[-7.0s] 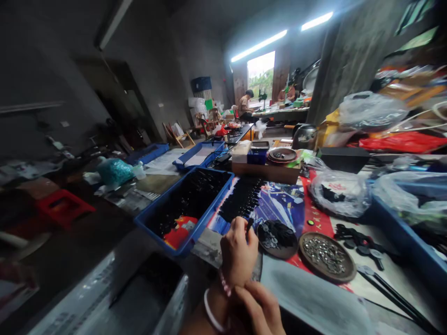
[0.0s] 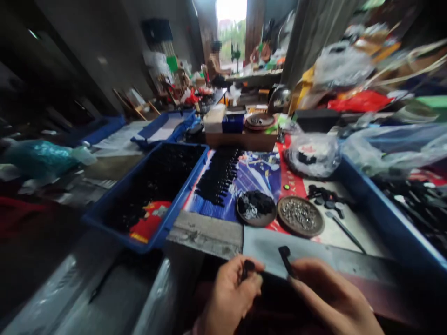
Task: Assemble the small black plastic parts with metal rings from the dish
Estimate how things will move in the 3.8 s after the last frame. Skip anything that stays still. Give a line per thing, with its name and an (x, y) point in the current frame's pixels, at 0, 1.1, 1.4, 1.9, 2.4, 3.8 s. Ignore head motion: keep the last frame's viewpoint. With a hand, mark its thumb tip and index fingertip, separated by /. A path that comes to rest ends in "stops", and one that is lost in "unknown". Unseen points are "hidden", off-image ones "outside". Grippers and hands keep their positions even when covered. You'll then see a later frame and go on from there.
black plastic strap piece: (248, 270) (236, 274) (223, 281) (213, 281) (224, 280) (254, 304)
black plastic strip with rounded head: (286, 259) (243, 275) (230, 281) (221, 280) (231, 281) hidden
left hand: (262, 276)/(261, 274) (251, 282)/(245, 287) (237, 285)/(231, 293) (227, 285)/(225, 295) (237, 287)/(237, 295) (277, 317)/(271, 321)
right hand: (292, 285)/(290, 276) (288, 246)/(286, 243) (264, 219)/(257, 215) (260, 217)/(257, 217) (263, 217)/(261, 220) (280, 293)/(276, 303)

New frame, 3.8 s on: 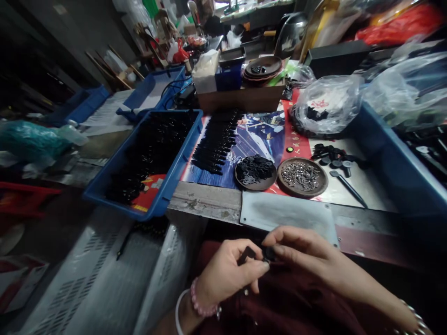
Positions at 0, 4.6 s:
left hand: (268, 263)/(263, 266) (251, 250)/(247, 259)
right hand: (272, 245)/(268, 253) (252, 280)/(240, 269)

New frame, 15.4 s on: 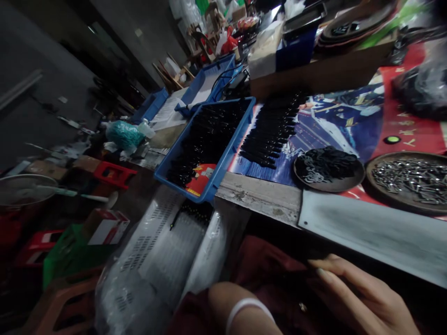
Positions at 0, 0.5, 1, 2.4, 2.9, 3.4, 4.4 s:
black plastic strap piece: hidden hidden (323, 247) (349, 268) (337, 268) (326, 267) (336, 271)
small black oval cap: hidden hidden hidden hidden hidden (387, 244) (349, 266)
right hand: (320, 276)/(311, 267) (322, 265)/(314, 267) (339, 266)/(325, 268) outside outside (397, 251)/(384, 239) (356, 248)/(347, 256)

